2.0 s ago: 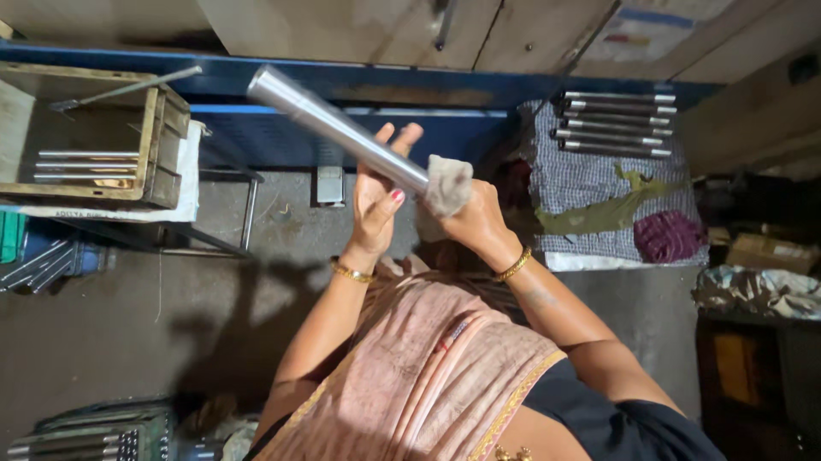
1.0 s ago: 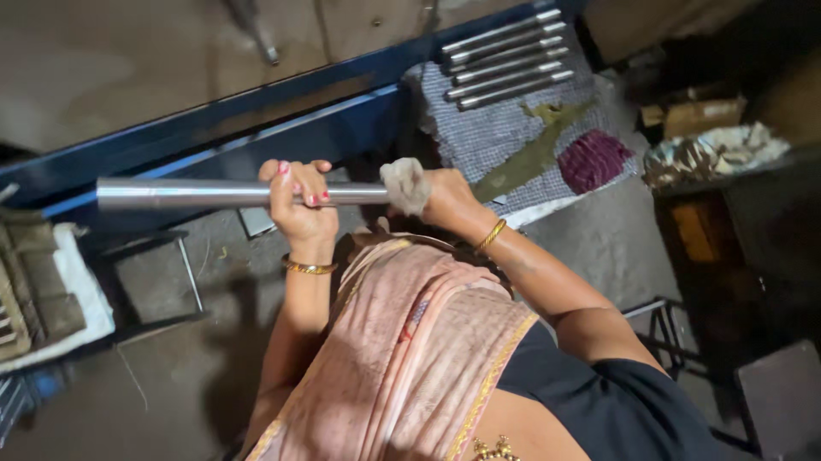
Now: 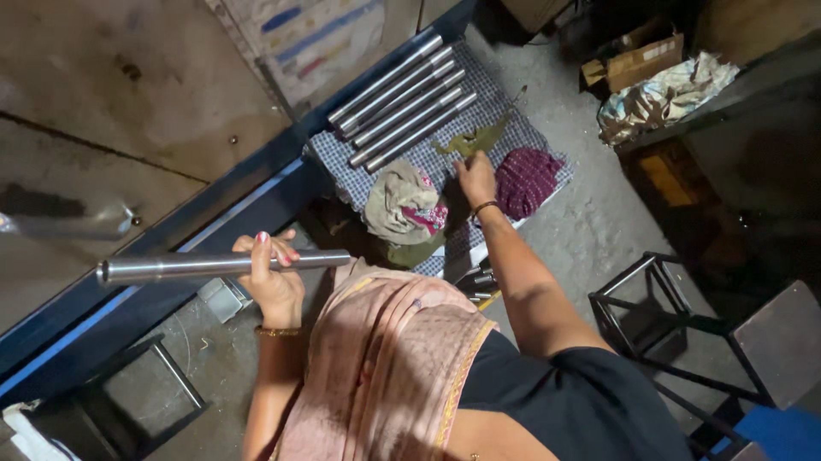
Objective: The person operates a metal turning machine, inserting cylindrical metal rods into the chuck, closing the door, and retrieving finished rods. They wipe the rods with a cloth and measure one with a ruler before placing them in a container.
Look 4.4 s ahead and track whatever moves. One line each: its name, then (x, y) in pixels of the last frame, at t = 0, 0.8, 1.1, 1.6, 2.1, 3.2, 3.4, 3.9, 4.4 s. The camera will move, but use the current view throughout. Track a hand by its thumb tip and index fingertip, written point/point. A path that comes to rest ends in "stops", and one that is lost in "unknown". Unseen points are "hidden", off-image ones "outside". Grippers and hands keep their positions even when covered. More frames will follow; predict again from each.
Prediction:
shiny steel tube: (231, 264) (274, 233) (289, 190) (328, 172) (277, 191) outside outside outside outside
olive green cloth-wrapped cleaning rod: (459, 192) (488, 153) (427, 155) (393, 213) (379, 205) (197, 388) (231, 271) (272, 334) (270, 346)
left hand: (262, 235)/(263, 252) (329, 219)/(319, 237) (348, 191)/(342, 159) (364, 182)/(365, 172) (325, 188)/(327, 188) outside outside outside outside
right hand: (452, 158)/(468, 155) (496, 142)/(488, 141) (420, 177)/(415, 176) (405, 188)/(372, 139) (413, 215)/(404, 205) (399, 201)/(382, 190) (420, 171)/(406, 154) (404, 211)/(380, 200) (400, 217)/(379, 206)

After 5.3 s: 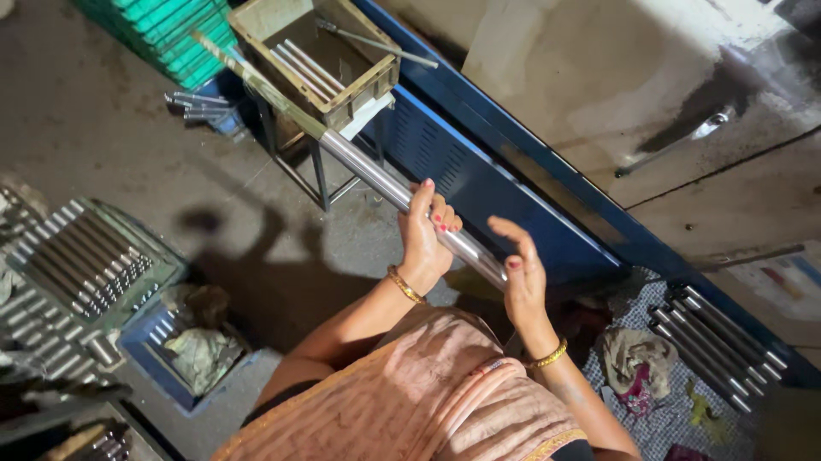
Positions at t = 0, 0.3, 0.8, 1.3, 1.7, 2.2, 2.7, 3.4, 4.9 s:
shiny steel tube: (413, 207) (452, 210) (526, 307) (546, 328) (561, 334) (578, 343) (538, 285) (573, 302) (422, 303)
olive green cloth-wrapped cleaning rod: (327, 137) (455, 98) (623, 304) (646, 375) (663, 408) (676, 405) outside (662, 429) (651, 414)
left hand: (430, 180)/(426, 196) (483, 212)/(466, 226) (513, 319)/(505, 303) (558, 341)/(556, 329) (572, 346)/(572, 337) (579, 357)/(581, 344) (543, 300)/(538, 287) (582, 316)/(575, 299) (404, 321)/(401, 303)
right hand: (514, 262)/(495, 232) (537, 236)/(518, 216) (612, 297)/(597, 291) (710, 390)/(697, 381) (727, 442)/(706, 416) (659, 388)/(647, 379) outside (635, 410)/(639, 432) (418, 319)/(423, 290)

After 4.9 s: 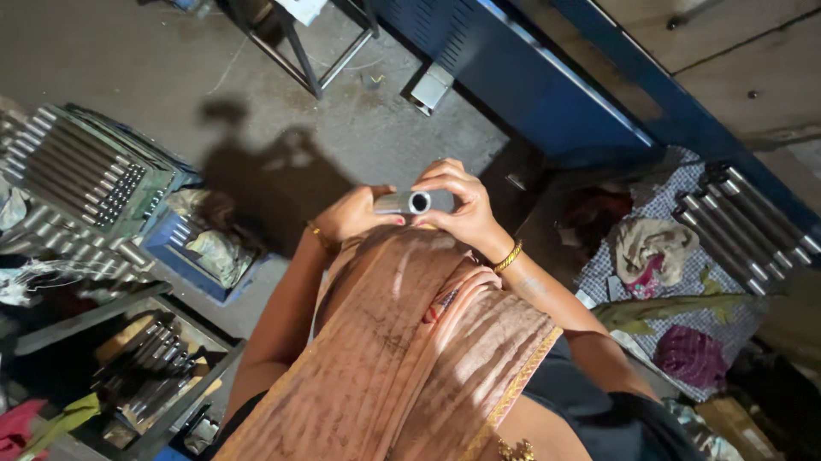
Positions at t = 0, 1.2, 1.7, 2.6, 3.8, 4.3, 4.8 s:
shiny steel tube: (419, 202) (314, 132) (360, 165) (374, 186) (280, 51) outside outside
left hand: (403, 221)/(400, 201) (341, 129)/(337, 132) (333, 124)/(341, 139) (356, 149)/(365, 162) (278, 16)/(271, 29) outside outside
right hand: (413, 222)/(417, 190) (431, 170)/(435, 140) (379, 199)/(377, 173) (370, 200)/(365, 172) (358, 119)/(357, 102) outside outside

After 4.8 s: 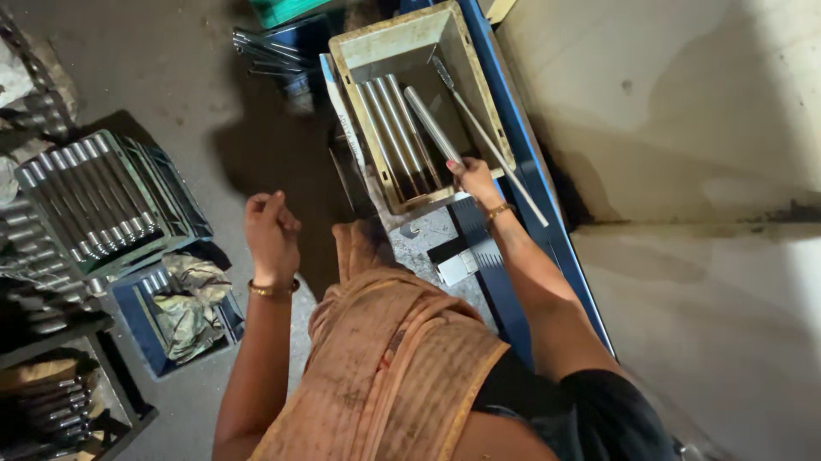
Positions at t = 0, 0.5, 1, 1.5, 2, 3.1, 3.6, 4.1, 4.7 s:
shiny steel tube: (435, 131) (424, 117) (420, 122) (414, 124) (414, 124) (414, 124) (414, 124) (414, 124) hidden
left hand: (279, 195)/(272, 202) (312, 200)/(303, 203) (332, 202)/(324, 205) (348, 204)/(338, 205) (342, 256)/(335, 257) (446, 355)/(439, 350) outside outside outside
right hand: (446, 159)/(450, 170) (434, 152)/(448, 141) (447, 160)/(450, 138) (448, 199)/(447, 177) (446, 267)/(450, 242) outside outside outside outside

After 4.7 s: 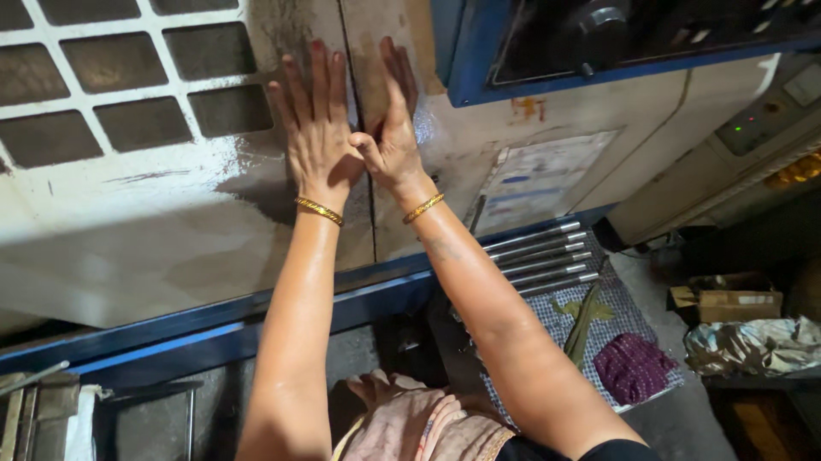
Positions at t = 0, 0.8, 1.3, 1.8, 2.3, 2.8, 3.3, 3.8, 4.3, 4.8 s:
left hand: (367, 110)/(331, 52) (350, 107)/(325, 50) (342, 105)/(337, 60) (346, 102)/(336, 53) (350, 100)/(338, 45) (350, 104)/(331, 49) (350, 103)/(325, 51) (350, 104)/(327, 52) (351, 102)/(328, 52) (327, 93)/(320, 85)
right hand: (347, 137)/(385, 59) (331, 120)/(347, 58) (332, 116)/(354, 51) (331, 117)/(359, 48) (331, 116)/(362, 48) (332, 115)/(361, 51) (330, 114)/(345, 58) (332, 112)/(340, 58) (331, 115)/(345, 51) (333, 85)/(343, 75)

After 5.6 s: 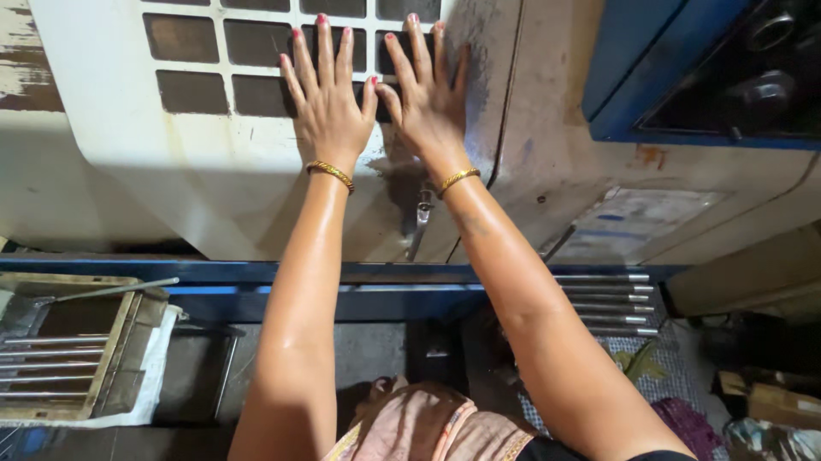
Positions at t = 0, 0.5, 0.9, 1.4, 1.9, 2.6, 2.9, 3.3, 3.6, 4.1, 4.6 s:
beige rag with pink patch: (570, 390) (570, 390) (570, 390) (570, 390) (570, 390) (570, 390) (570, 390) (570, 390) (570, 390) (556, 379) (555, 335)
left hand: (373, 80)/(344, 27) (376, 78)/(345, 48) (376, 80)/(344, 49) (369, 82)/(347, 39) (357, 90)/(354, 77) (349, 76)/(349, 74) (355, 54)/(355, 64) (366, 79)/(365, 70) (340, 294)/(351, 271) (414, 347)/(424, 339) (506, 345)/(512, 318)
right hand: (377, 87)/(392, 36) (383, 85)/(404, 52) unknown

